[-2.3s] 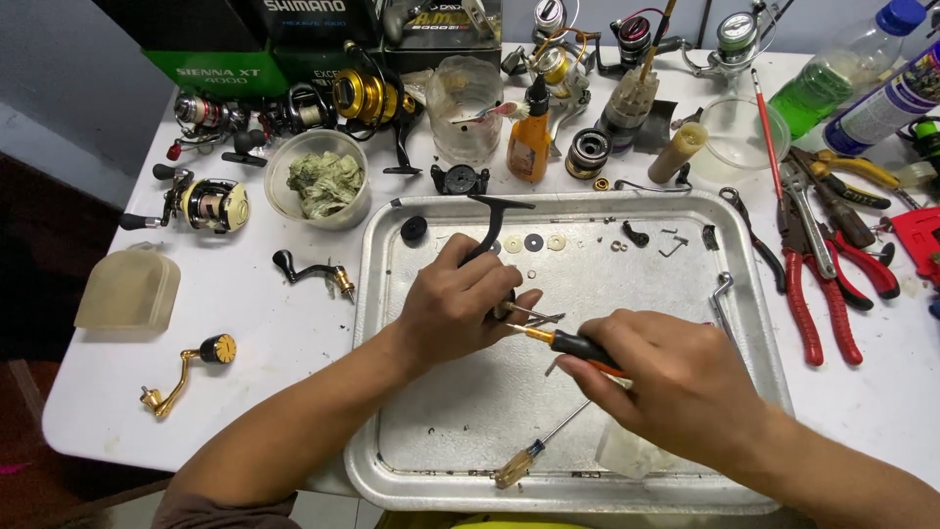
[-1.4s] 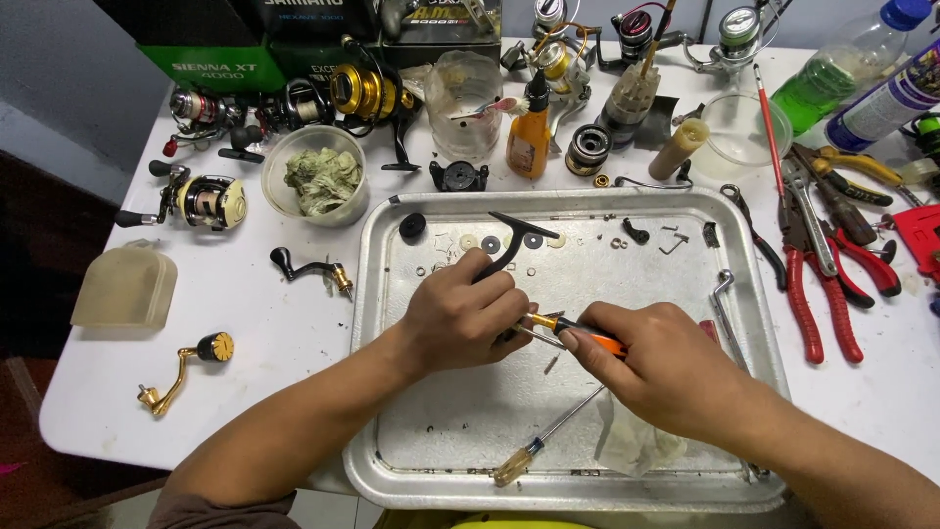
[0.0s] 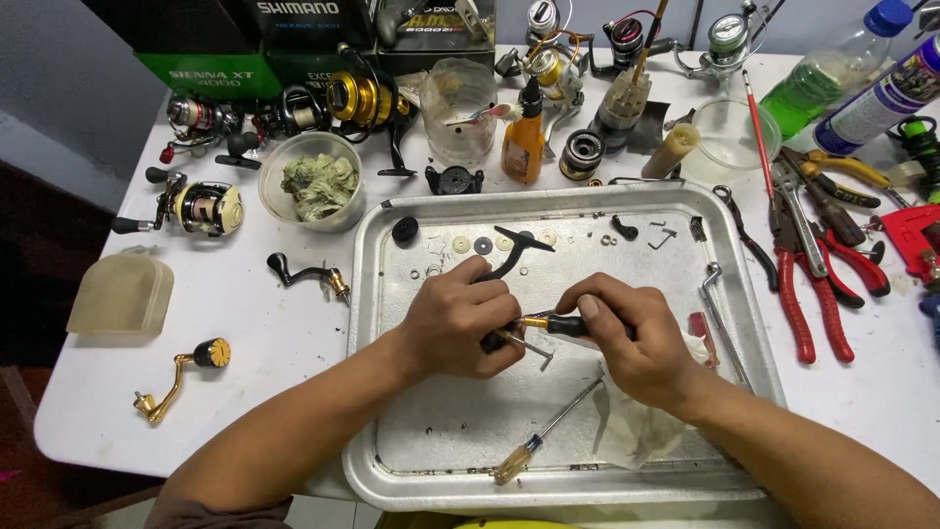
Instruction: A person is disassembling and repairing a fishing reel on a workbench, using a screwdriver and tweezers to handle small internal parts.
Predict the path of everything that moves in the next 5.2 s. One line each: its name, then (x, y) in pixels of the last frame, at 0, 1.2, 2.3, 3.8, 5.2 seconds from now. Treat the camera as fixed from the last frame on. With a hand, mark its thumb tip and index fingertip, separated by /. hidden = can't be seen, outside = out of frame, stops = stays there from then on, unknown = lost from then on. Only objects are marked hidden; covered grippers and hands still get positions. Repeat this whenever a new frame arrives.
black fishing reel body: (493, 298) (494, 289) (494, 285) (494, 286) (493, 269)
orange and black screwdriver: (567, 325) (554, 331) (557, 325) (572, 326) (610, 329)
left hand: (519, 329)/(506, 324) (514, 327)/(502, 316) (513, 319)/(501, 309) (516, 319)/(500, 311) (525, 297)/(520, 275)
right hand: (585, 300)/(555, 314) (562, 335)/(545, 318) (567, 314)/(547, 331) (557, 332)/(555, 294) (616, 339)/(622, 318)

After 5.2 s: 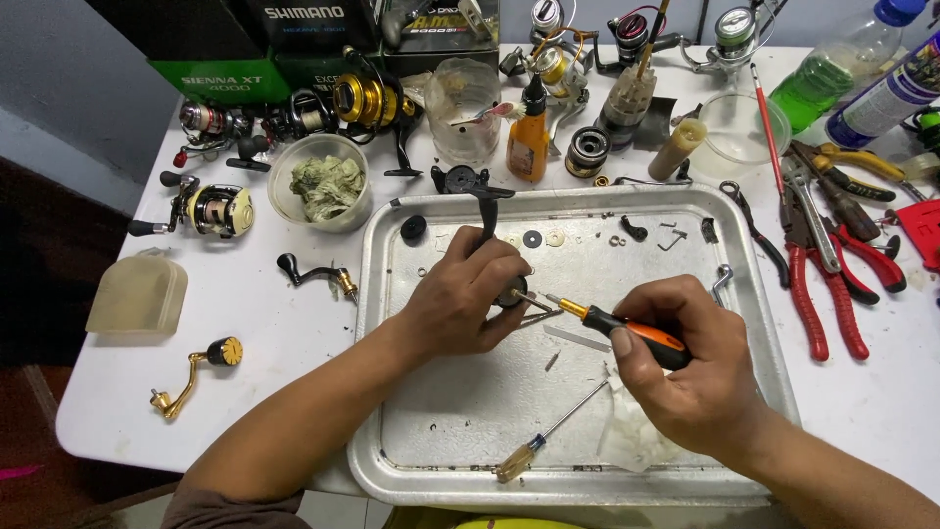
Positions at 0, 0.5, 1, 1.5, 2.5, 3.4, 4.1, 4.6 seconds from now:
black fishing reel body: (496, 267) (480, 275) (480, 277) (484, 274) (477, 275) (481, 275) (484, 279) (486, 283)
orange and black screwdriver: (614, 326) (582, 342) (574, 339) (557, 337) (561, 338) (560, 341) (561, 350) (548, 356)
left hand: (529, 296)/(523, 273) (532, 287)/(508, 281) (531, 284)/(509, 287) (528, 297)/(505, 295) (515, 282)/(495, 297) (518, 290)/(492, 299) (515, 297)/(498, 311) (507, 304)/(505, 314)
right hand: (620, 337)/(627, 315) (586, 341)/(586, 337) (579, 339)/(575, 331) (566, 329)/(559, 367) (583, 317)/(561, 322) (565, 337)/(576, 332) (569, 352)/(582, 329) (551, 374)/(564, 364)

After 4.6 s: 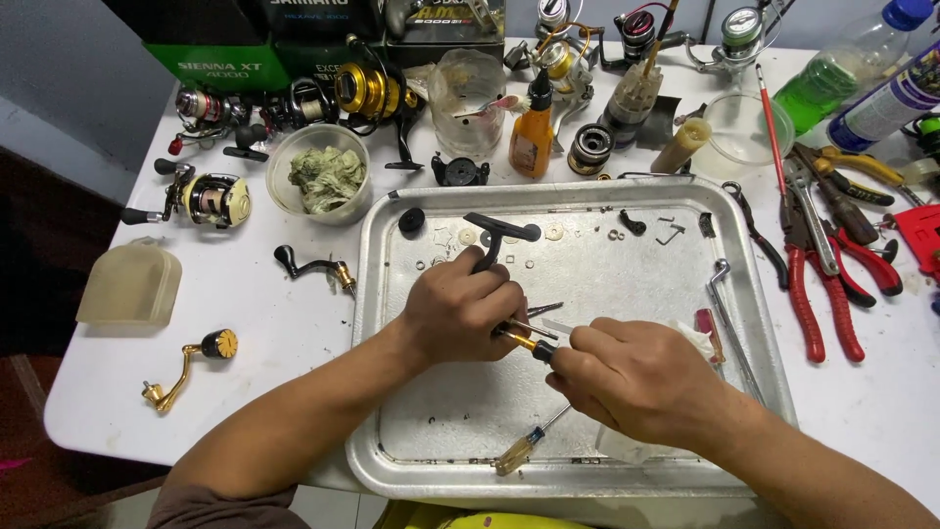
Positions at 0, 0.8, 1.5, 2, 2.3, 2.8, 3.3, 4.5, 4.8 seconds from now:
orange and black screwdriver: (551, 354) (559, 359) (562, 329) (563, 316) (556, 323) (551, 326) (552, 327) (585, 303) (574, 307)
left hand: (510, 301)/(508, 311) (514, 310)/(508, 316) (519, 309)/(506, 309) (520, 305)/(503, 303) (519, 300)/(502, 302) (515, 297)/(502, 304) (514, 297)/(499, 303) (533, 310)/(515, 305) (531, 317)/(516, 307)
right hand: (553, 372)/(566, 362) (568, 381)/(558, 357) (587, 309)/(555, 303) (594, 289)/(569, 290) (574, 325)/(576, 322) (571, 328)/(563, 318) (564, 330)/(553, 318) (621, 277)/(616, 266) (604, 286)/(597, 275)

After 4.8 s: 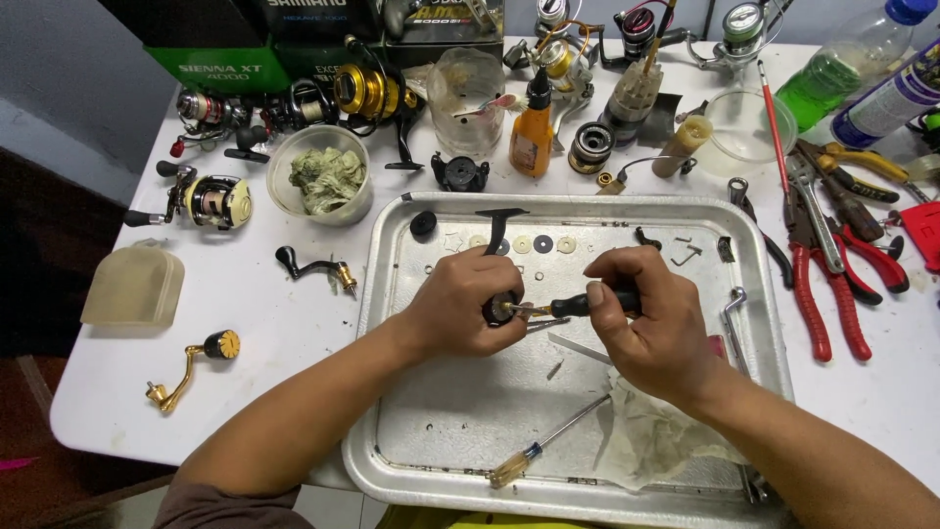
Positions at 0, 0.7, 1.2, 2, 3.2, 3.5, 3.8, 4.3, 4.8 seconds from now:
orange and black screwdriver: (573, 306) (567, 305) (563, 302) (559, 305) (558, 306) (549, 312) (561, 305) (561, 311) (569, 306)
left hand: (531, 315)/(516, 305) (527, 305)/(511, 298) (521, 302)/(509, 293) (517, 301)/(505, 290) (509, 291)/(497, 287) (514, 298)/(498, 293) (515, 291)/(501, 285) stops
right hand: (602, 284)/(596, 273) (583, 284)/(585, 282) (596, 267)/(564, 271) (596, 292)/(572, 270) (571, 291)/(561, 305) (560, 315)/(546, 308) (584, 290)/(564, 291) (577, 293)/(569, 322) (592, 289)/(569, 275)

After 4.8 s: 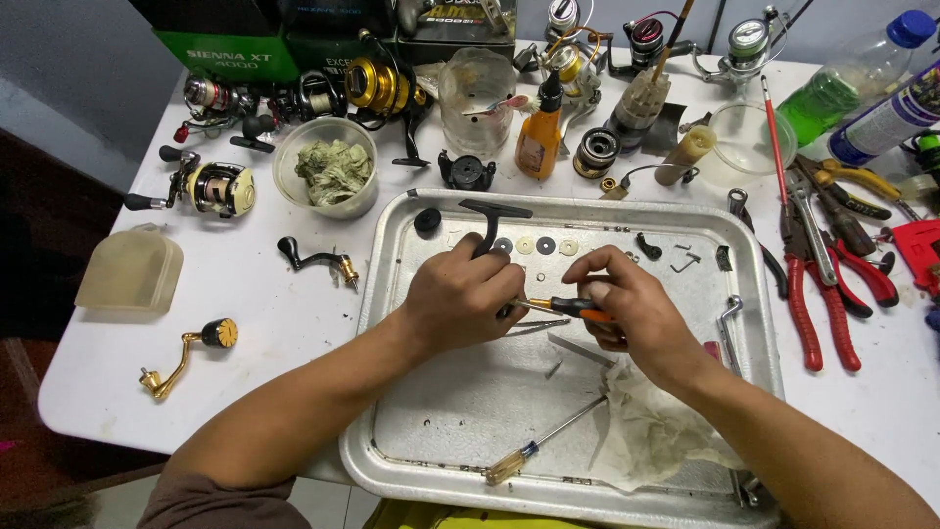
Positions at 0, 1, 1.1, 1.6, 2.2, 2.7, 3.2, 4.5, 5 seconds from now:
right hand: (596, 292)/(572, 277) (590, 282)/(565, 283) (584, 289)/(558, 305) (590, 307)/(565, 309) (582, 329)/(577, 325) (579, 285)/(560, 316) (615, 308)/(588, 294) (564, 304)/(563, 302) (584, 280)/(564, 275)

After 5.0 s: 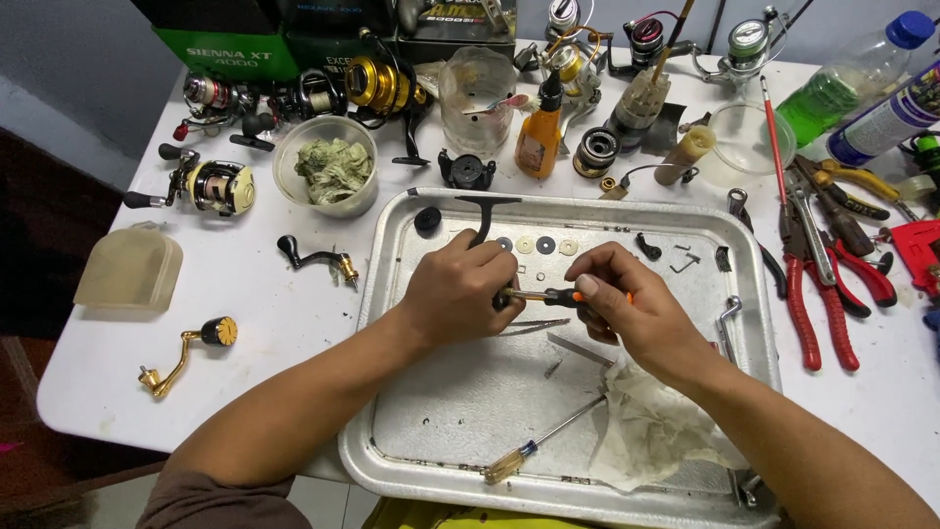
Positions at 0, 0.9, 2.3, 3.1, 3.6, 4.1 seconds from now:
right hand: (584, 280)/(564, 275) (595, 276)/(576, 287) (572, 280)/(579, 311) (591, 266)/(569, 286) (557, 313)/(557, 295) (588, 264)/(568, 299)

